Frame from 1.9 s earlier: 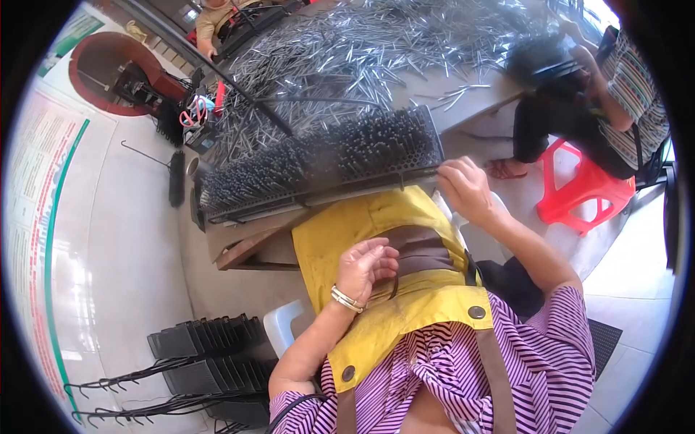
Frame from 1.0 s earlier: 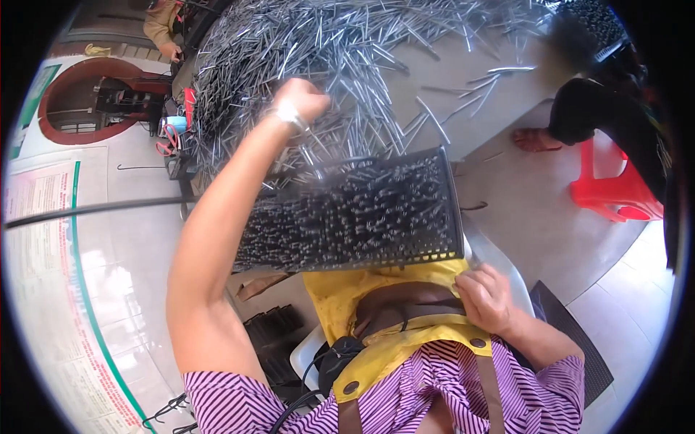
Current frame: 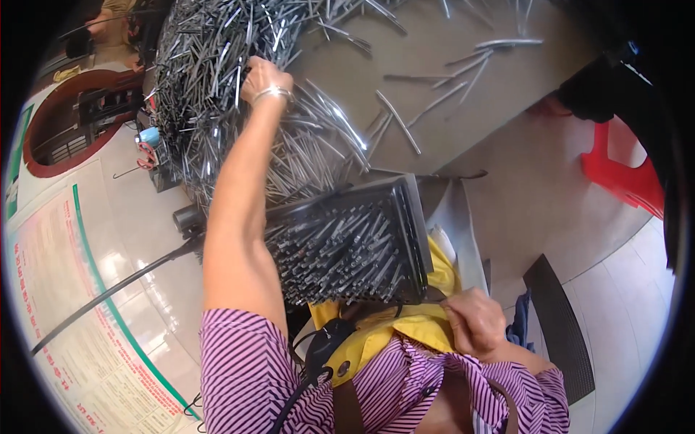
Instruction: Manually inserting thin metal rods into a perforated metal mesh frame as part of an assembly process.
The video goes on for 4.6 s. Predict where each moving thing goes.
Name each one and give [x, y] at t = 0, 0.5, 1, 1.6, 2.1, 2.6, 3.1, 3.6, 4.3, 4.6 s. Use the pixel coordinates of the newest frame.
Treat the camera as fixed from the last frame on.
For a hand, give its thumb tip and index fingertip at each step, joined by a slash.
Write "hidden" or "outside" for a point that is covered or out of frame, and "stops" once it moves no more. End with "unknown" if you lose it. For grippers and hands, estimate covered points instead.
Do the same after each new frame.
bundle of thin metal rods: hidden [273, 73] [207, 96] [212, 110] [217, 200] [247, 327] [340, 345] [333, 328] [318, 325] [313, 326]
several loose metal rods: [465, 72] [465, 72] [354, 98] [337, 62] hidden hidden hidden hidden hidden hidden
thin metal rod: hidden hidden hidden hidden hidden hidden hidden [365, 344] [353, 321] [366, 325]
left hand: [280, 73]/[255, 67] [245, 100]/[246, 73] [219, 112]/[213, 109] [214, 93]/[216, 92] [185, 95]/[185, 103] [205, 327]/[221, 309] [361, 350]/[361, 338] [332, 328]/[338, 314] [304, 314]/[304, 307] [302, 318]/[301, 308]
right hand: [451, 306]/[452, 303] [510, 97]/[537, 62] [401, 115]/[380, 79] [375, 79]/[369, 74] [388, 47]/[387, 37] [359, 328]/[347, 282] [301, 336]/[290, 308] [329, 318]/[330, 287] [368, 323]/[364, 313] [386, 328]/[383, 323]

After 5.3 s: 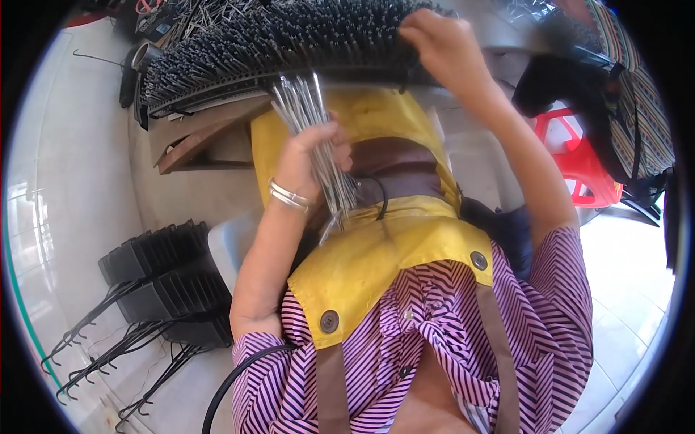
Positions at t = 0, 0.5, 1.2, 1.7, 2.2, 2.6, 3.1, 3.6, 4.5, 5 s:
bundle of thin metal rods: [319, 146] [299, 141] [309, 145] [339, 144] [362, 146] [356, 144] [363, 146] [375, 149] stops
thin metal rod: hidden hidden hidden hidden [387, 111] [420, 38] hidden hidden hidden hidden
left hand: [331, 127]/[332, 117] [291, 106]/[293, 108] [312, 121]/[313, 109] [359, 137]/[357, 120] [387, 153]/[387, 136] [381, 138]/[379, 127] [390, 143]/[386, 129] [401, 158]/[402, 140] [397, 156]/[396, 139] [403, 162]/[403, 144]
right hand: [409, 27]/[404, 19] [374, 166]/[359, 137] [454, 48]/[449, 33] [410, 32]/[408, 22] [394, 84]/[390, 78] [443, 19]/[447, 15] [399, 54]/[404, 46] [405, 72]/[397, 75] [402, 37]/[408, 26] [440, 62]/[436, 59]

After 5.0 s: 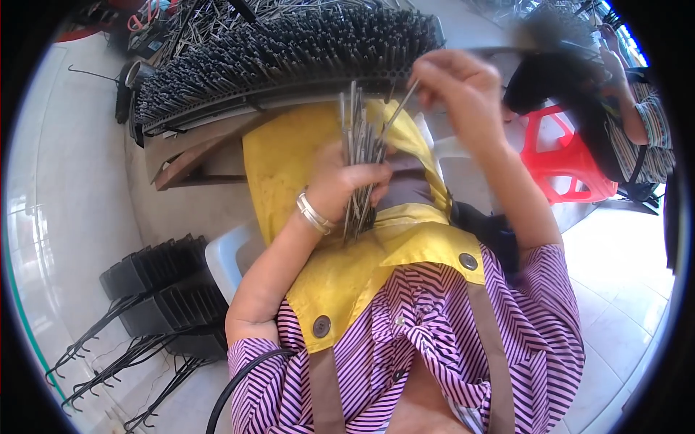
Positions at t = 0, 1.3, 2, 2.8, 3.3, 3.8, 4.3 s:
thin metal rod: hidden hidden [423, 92] [422, 50] hidden hidden hidden
left hand: [388, 172]/[389, 154] [386, 173]/[387, 154] [392, 179]/[396, 160] [386, 174]/[388, 156] [382, 175]/[388, 153] [382, 178]/[387, 156] [393, 189]/[398, 167]
right hand: [420, 69]/[415, 66] [384, 61]/[403, 56] [462, 57]/[456, 62] [435, 27]/[439, 26] [401, 38]/[397, 31] [414, 62]/[414, 46] [386, 92]/[376, 95]

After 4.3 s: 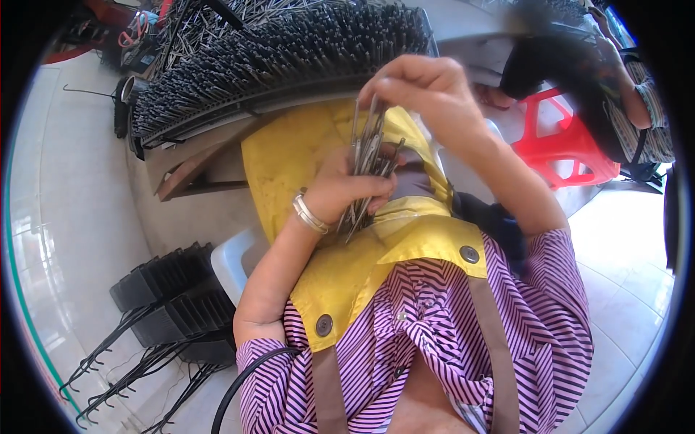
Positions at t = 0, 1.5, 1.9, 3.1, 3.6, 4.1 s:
bundle of thin metal rods: [366, 168] [358, 172] [357, 173] stops
left hand: [392, 185]/[396, 162] [381, 182]/[385, 161] [383, 183]/[387, 161] [379, 181]/[385, 159] [378, 180]/[384, 158] [377, 175]/[380, 153]
right hand: [377, 88]/[368, 91] [417, 30]/[416, 14] [414, 29]/[423, 29] [438, 47]/[442, 35] [415, 30]/[425, 24] [380, 142]/[379, 137]

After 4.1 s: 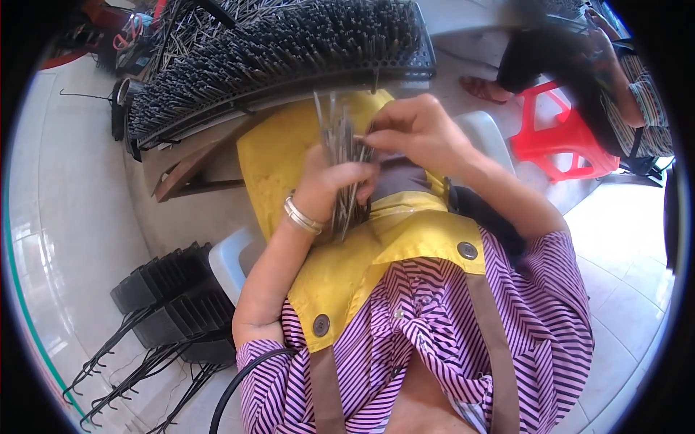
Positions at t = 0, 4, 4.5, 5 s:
right hand: [371, 137]/[371, 132] [233, 417]/[203, 410] [561, 227]/[575, 171] [175, 379]/[133, 361]

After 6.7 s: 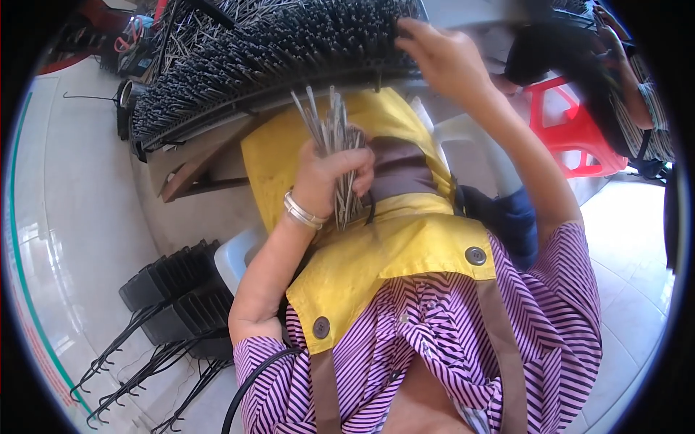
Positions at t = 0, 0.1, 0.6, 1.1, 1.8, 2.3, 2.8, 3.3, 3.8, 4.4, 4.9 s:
bundle of thin metal rods: [339, 161] [339, 162] [364, 172] [365, 172] [359, 174] [354, 169] [369, 178] [371, 178] [342, 173] [349, 178] [347, 174]
small bunch of thin metal rods: hidden hidden [384, 140] [404, 115] [407, 44] hidden hidden hidden hidden hidden hidden
small bunch of thin metal rods: hidden hidden hidden hidden hidden hidden [365, 140] [401, 111] [424, 36] hidden hidden
left hand: [363, 154]/[361, 138] [365, 161]/[365, 145] [388, 181]/[392, 161] [390, 179]/[395, 155] [383, 178]/[391, 153] [380, 175]/[386, 147] [395, 195]/[402, 169] [399, 197]/[411, 166] [361, 164]/[361, 131] [367, 182]/[372, 174] [368, 180]/[368, 170]
right hand: [413, 46]/[395, 29] [393, 76]/[381, 61] [394, 124]/[391, 123] [427, 85]/[422, 86] [443, 28]/[437, 27] [381, 28]/[390, 29] [374, 129]/[353, 109] [433, 77]/[423, 73] [458, 32]/[452, 18] [401, 22]/[404, 22] [416, 31]/[417, 25]

